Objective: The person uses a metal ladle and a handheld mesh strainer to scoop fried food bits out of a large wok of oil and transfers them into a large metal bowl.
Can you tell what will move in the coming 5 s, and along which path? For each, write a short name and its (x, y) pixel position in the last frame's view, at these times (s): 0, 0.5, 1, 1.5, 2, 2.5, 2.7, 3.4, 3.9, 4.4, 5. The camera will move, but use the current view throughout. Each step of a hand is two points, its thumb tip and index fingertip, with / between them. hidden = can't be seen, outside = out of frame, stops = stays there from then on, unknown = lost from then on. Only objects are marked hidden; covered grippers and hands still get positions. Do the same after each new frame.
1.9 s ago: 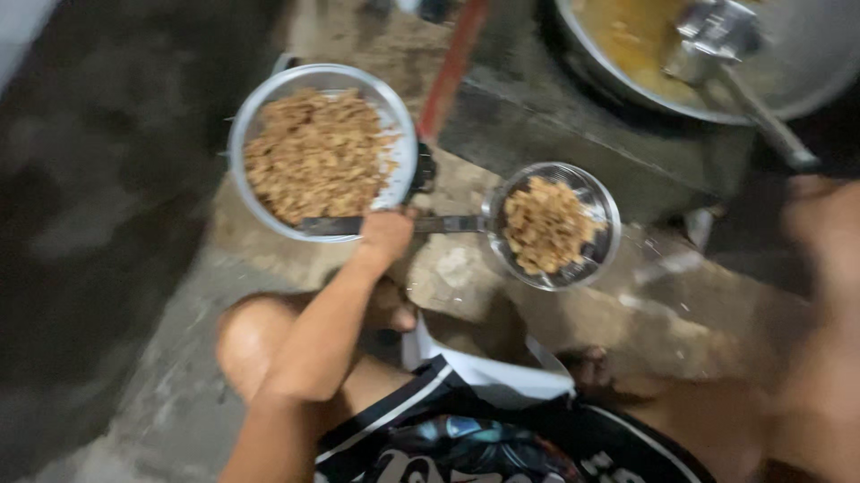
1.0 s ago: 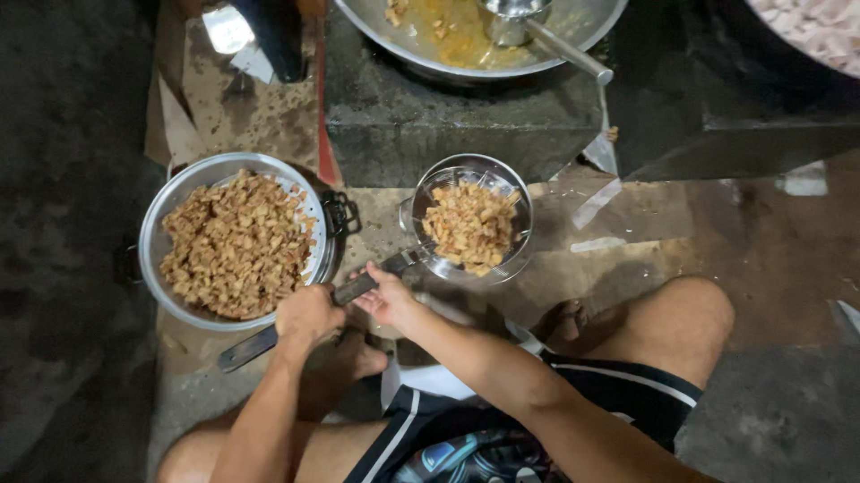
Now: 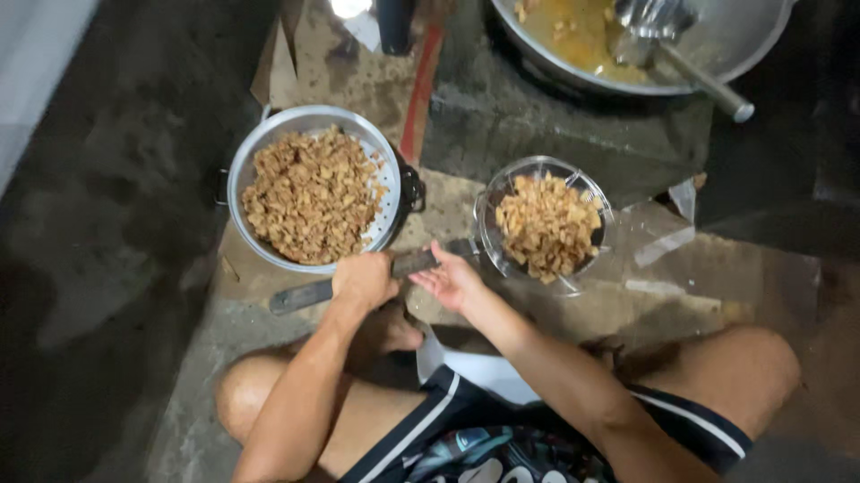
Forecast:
wire mesh strainer with black handle: (535, 229) (521, 223) (521, 227) (533, 224) (528, 231) (527, 228) (524, 226) (362, 182) (330, 183) (537, 239) (545, 232)
left hand: (395, 283)/(387, 271) (390, 284)/(386, 273) (392, 289)/(386, 276) (396, 289)/(387, 276) (397, 291)/(392, 277) (391, 291)/(384, 277) (386, 295)/(380, 282) (259, 317)/(243, 330) (245, 318)/(225, 341) (400, 276)/(390, 257) (405, 274)/(399, 265)
right hand: (435, 245)/(424, 253) (428, 245)/(418, 257) (431, 243)/(419, 259) (436, 247)/(431, 265) (433, 251)/(423, 263) (433, 252)/(422, 259) (427, 250)/(415, 260) (268, 263)/(276, 271) (250, 264)/(259, 273) (439, 245)/(434, 254) (456, 256)/(451, 262)

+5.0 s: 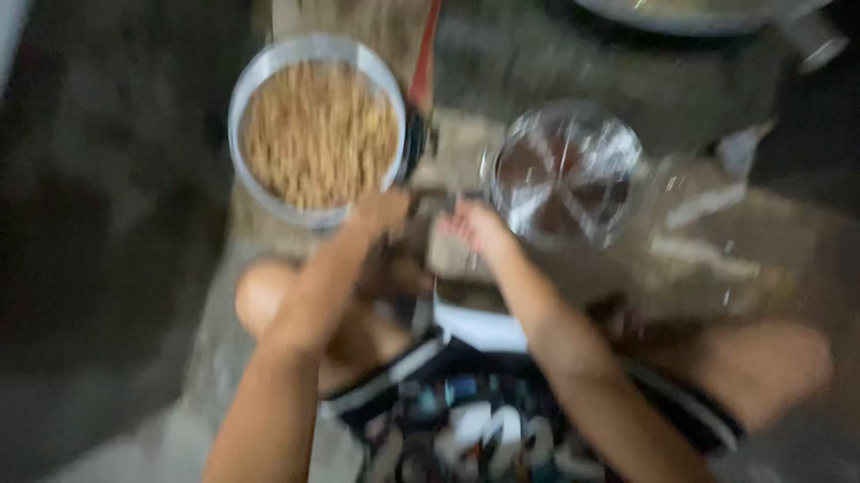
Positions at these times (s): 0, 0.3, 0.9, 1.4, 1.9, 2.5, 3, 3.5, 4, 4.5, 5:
wire mesh strainer with black handle: (562, 177) (559, 171) (554, 162) (553, 162) (531, 158) stops
left hand: (401, 221)/(395, 211) (415, 235)/(415, 229) (473, 258)/(461, 253) (477, 253)/(470, 245) (484, 246)/(476, 244) (501, 258)/(496, 257) (501, 289)/(496, 286) (538, 234)/(529, 228) (471, 169)/(466, 168) (312, 171)/(312, 173) (258, 319)/(260, 314)
right hand: (458, 202)/(454, 208) (467, 219)/(459, 221) (492, 213)/(470, 213) (549, 203)/(524, 200) (589, 207)/(563, 198) (567, 231)/(534, 223) (601, 242)/(564, 232) (639, 221)/(606, 221) (543, 140)/(514, 144) (335, 128)/(323, 140) (271, 290)/(267, 303)

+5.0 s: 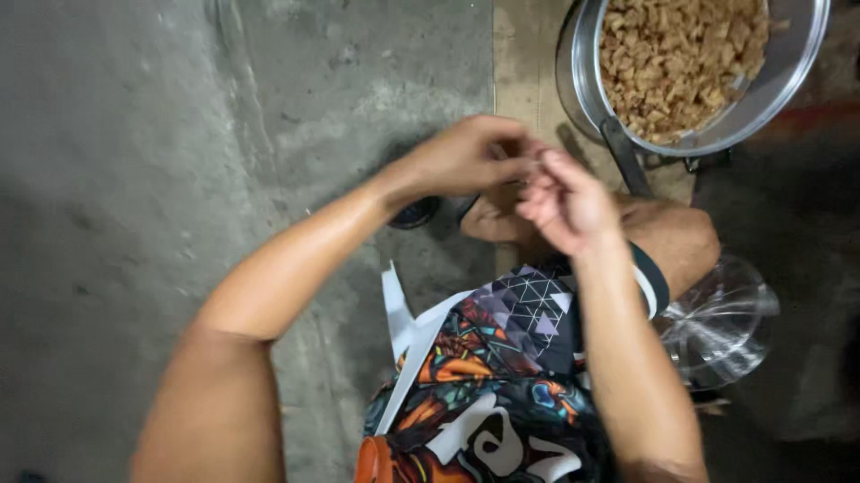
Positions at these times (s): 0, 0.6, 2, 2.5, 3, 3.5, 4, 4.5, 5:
dark pot holder mitt: (414, 211) (379, 215) (606, 177) outside outside outside outside outside outside
left hand: (532, 167)/(530, 159) (379, 208)/(373, 207) (633, 130)/(659, 147) outside outside outside outside outside outside
right hand: (553, 154)/(534, 152) (421, 226)/(412, 226) (720, 250)/(737, 216) outside outside outside outside outside outside

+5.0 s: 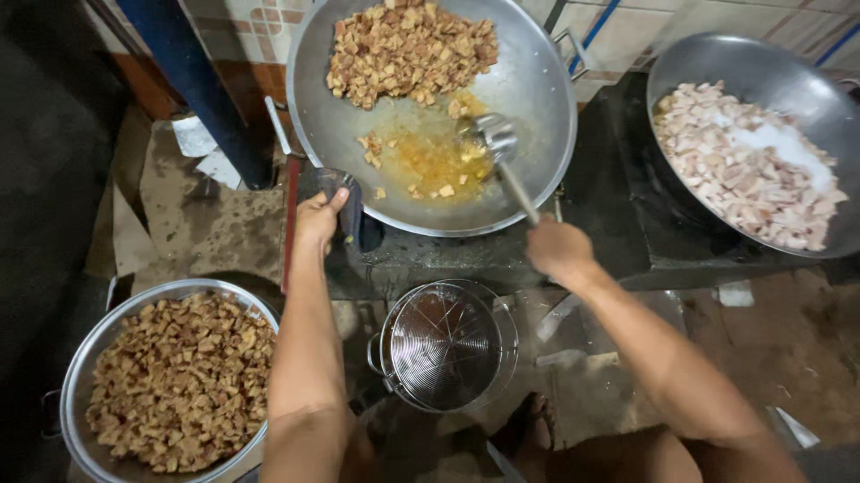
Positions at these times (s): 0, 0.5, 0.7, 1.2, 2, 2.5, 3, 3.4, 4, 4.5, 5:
metal ladle: (496, 148) (445, 169) (456, 183) (495, 276) (491, 329) (539, 311) (512, 90) (471, 107) (520, 86) (506, 113) (495, 141)
large silver wok: (431, 105) (428, 101) (423, 132) (414, 140) (418, 130) (424, 133) (426, 100) (429, 101) (428, 98) (430, 109) (434, 113)
left hand: (346, 192)/(348, 190) (342, 188)/(341, 186) (340, 196)/(340, 196) (337, 195)/(333, 206) (339, 191)/(338, 195) (339, 195)/(338, 196) (341, 191)/(338, 191) (345, 193)/(342, 194) stops
right hand: (534, 233)/(547, 231) (507, 241)/(498, 254) (534, 288)/(518, 292) (615, 449)/(588, 438) outside/(573, 453) outside/(602, 477) (538, 179)/(548, 168) (510, 184)/(519, 175) (551, 185)/(561, 150) (541, 200)/(550, 172) (523, 222)/(529, 208)

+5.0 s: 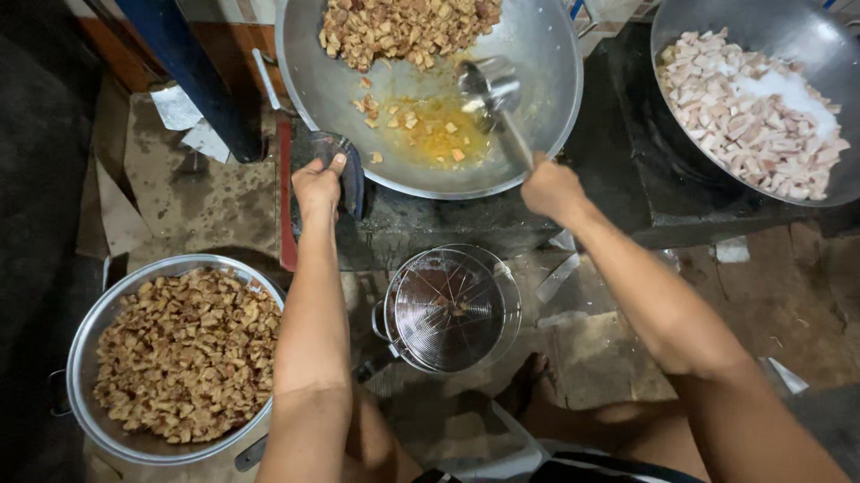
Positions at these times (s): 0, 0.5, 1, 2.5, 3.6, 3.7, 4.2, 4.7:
metal ladle: (494, 97) (408, 127) (448, 150) (486, 301) (487, 288) (486, 295) (532, 203) (382, 74)
dark pot holder mitt: (339, 162) (333, 162) (324, 156) (319, 144) (358, 171) (351, 173) (318, 149) (325, 148)
large silver wok: (429, 70) (420, 63) (425, 114) (414, 97) (423, 96) (417, 94) (421, 91) (423, 64)
left hand: (343, 157)/(342, 157) (337, 154)/(334, 153) (332, 153)/(329, 158) (324, 128)/(321, 147) (347, 158)/(337, 168) (342, 151)/(335, 157) (337, 144)/(323, 163) (338, 145)/(338, 149)
right hand: (529, 178)/(534, 163) (466, 191)/(462, 193) (560, 274)/(534, 268) (567, 431)/(565, 390) (568, 430)/(565, 388) (568, 434)/(569, 396) (635, 377)/(613, 367) (458, 160)/(458, 153)

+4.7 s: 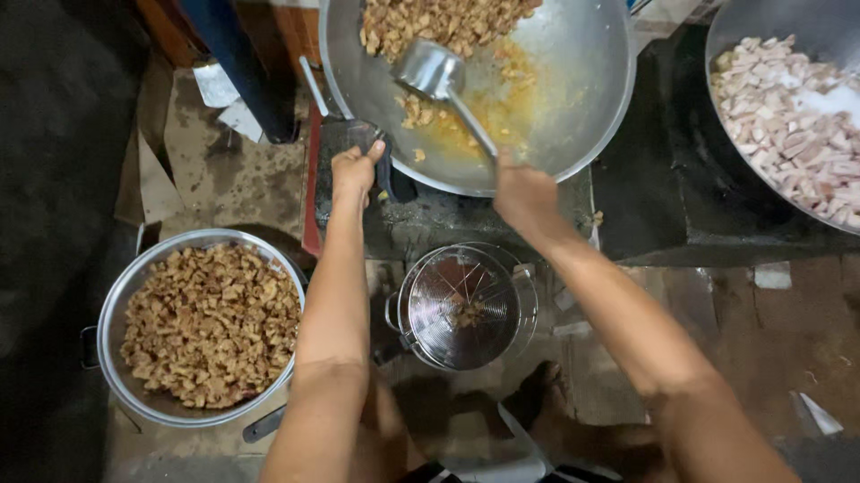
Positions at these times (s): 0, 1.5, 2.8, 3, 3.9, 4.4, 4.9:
metal ladle: (435, 78) (423, 116) (526, 306) (520, 302) (535, 133) (481, 129) (401, 93)
large silver wok: (477, 70) (475, 68) (466, 107) (468, 109) (485, 107) (475, 114) (476, 84)
right hand: (503, 173)/(504, 165) (483, 199)/(484, 203) (568, 459)/(580, 420) (578, 459)/(589, 414) (588, 261)/(587, 253) (468, 218)/(476, 217) (415, 177)/(416, 188)

